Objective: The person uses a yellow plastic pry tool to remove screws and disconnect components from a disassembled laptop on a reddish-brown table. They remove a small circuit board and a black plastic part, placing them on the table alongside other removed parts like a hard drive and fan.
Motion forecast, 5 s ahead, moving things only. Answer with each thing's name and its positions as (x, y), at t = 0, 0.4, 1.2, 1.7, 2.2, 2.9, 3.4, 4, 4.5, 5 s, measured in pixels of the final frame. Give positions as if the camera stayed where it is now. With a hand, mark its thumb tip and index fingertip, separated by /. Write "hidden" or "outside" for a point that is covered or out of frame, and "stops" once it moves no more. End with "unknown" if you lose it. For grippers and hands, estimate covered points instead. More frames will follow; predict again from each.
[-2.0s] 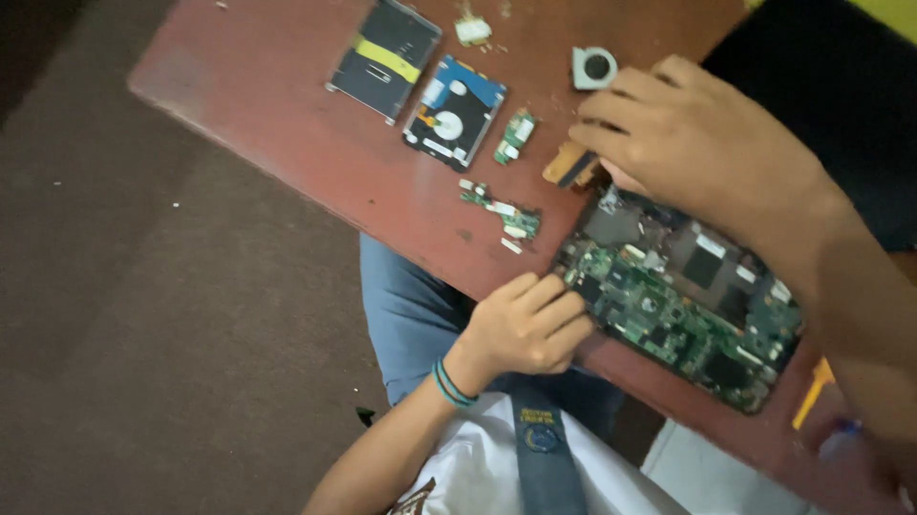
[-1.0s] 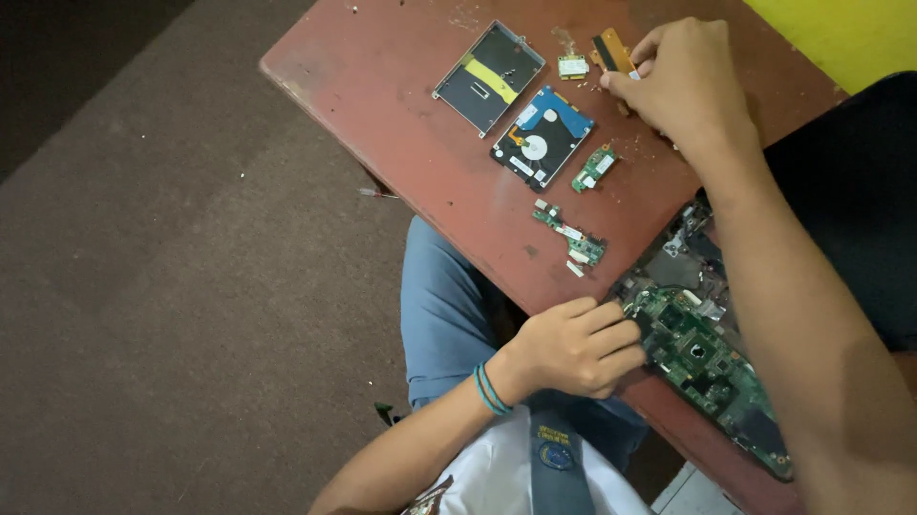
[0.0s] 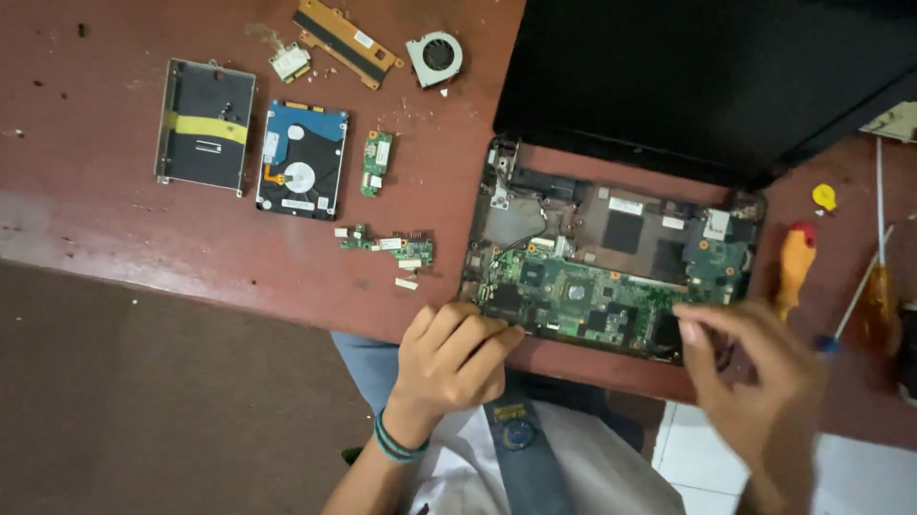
yellow screwdriver with red cap: (792, 275) (792, 275) (792, 275) (791, 268) (748, 286) (754, 296) (641, 335) (577, 303) (587, 296) (545, 328)
left hand: (491, 337)/(518, 331) (516, 293)/(511, 264) (515, 239)/(560, 230) (575, 253)/(561, 231) (573, 246)/(564, 222) (516, 364)/(522, 334) (512, 365)/(522, 331) (512, 364)/(519, 334) (510, 363)/(515, 334) (509, 366)/(514, 342)
right hand: (689, 323)/(685, 308) (681, 322)/(676, 310) (767, 321)/(768, 304) (795, 273)/(838, 264) (783, 290)/(774, 257) (767, 300)/(726, 310) (595, 350)/(595, 317) (520, 324)/(519, 302) (528, 323)/(528, 296) (479, 339)/(480, 316)

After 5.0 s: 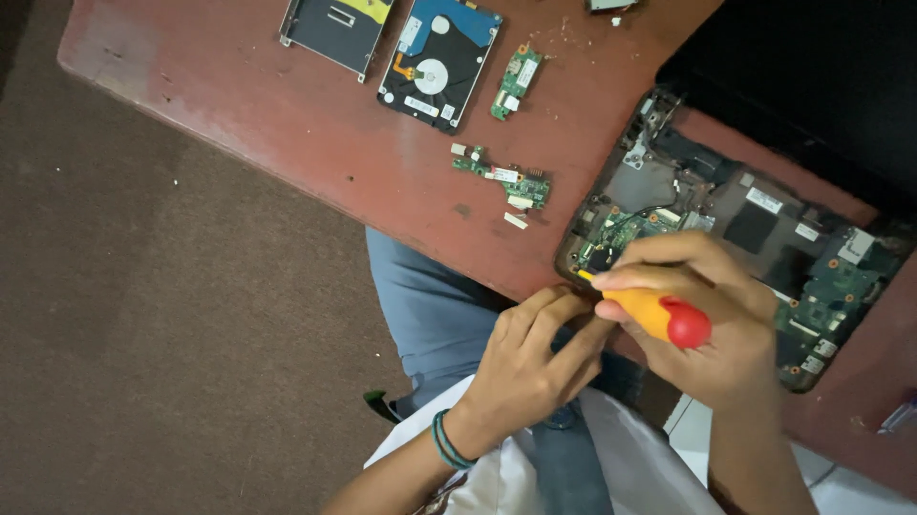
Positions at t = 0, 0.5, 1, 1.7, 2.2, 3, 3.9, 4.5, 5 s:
yellow screwdriver with red cap: (645, 306) (672, 332) (617, 385) (636, 310) (632, 328) (637, 314) (687, 271) (746, 264) (736, 238)
tiny black screw: hidden hidden hidden hidden hidden hidden hidden (571, 268) (396, 172)
left hand: (594, 334)/(608, 312) (646, 324)/(717, 308) (701, 437)/(758, 393) (650, 348)/(703, 328) (654, 363)/(685, 337) (672, 356)/(699, 334) (560, 295)/(577, 254) (560, 282)/(561, 272) (370, 194)/(384, 161)
right hand: (599, 295)/(607, 273) (641, 289)/(611, 279) (598, 335)/(584, 297) (633, 323)/(618, 291) (601, 350)/(587, 299) (614, 340)/(590, 285) (667, 287)/(634, 268) (716, 278)/(705, 262) (718, 252)/(707, 239)

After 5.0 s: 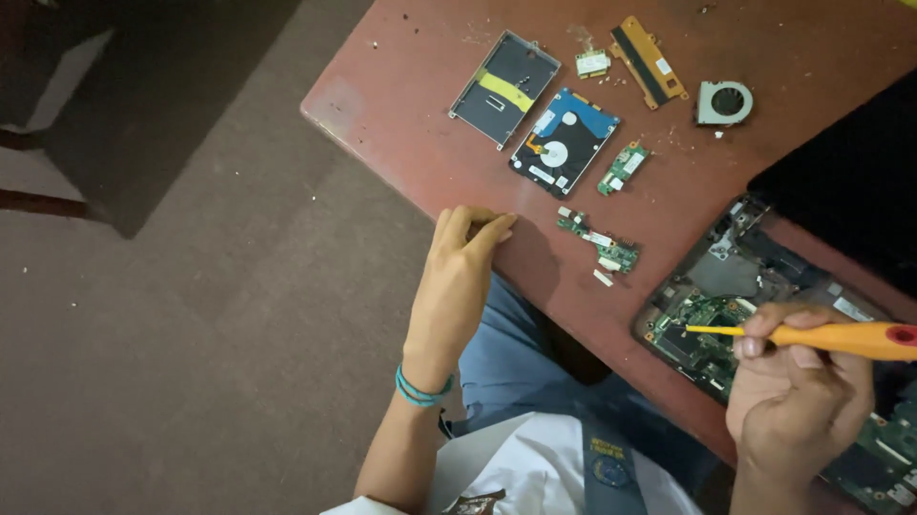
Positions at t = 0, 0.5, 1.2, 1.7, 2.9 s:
yellow screwdriver with red cap: (817, 336) (859, 350) outside outside outside
left hand: (493, 235)/(511, 213) (536, 274)/(541, 263) (690, 409)/(707, 399) (731, 450)/(767, 427) (828, 473)/(863, 448)
right hand: (797, 347)/(788, 333) (874, 370)/(867, 350) (901, 480)/(896, 459) outside outside

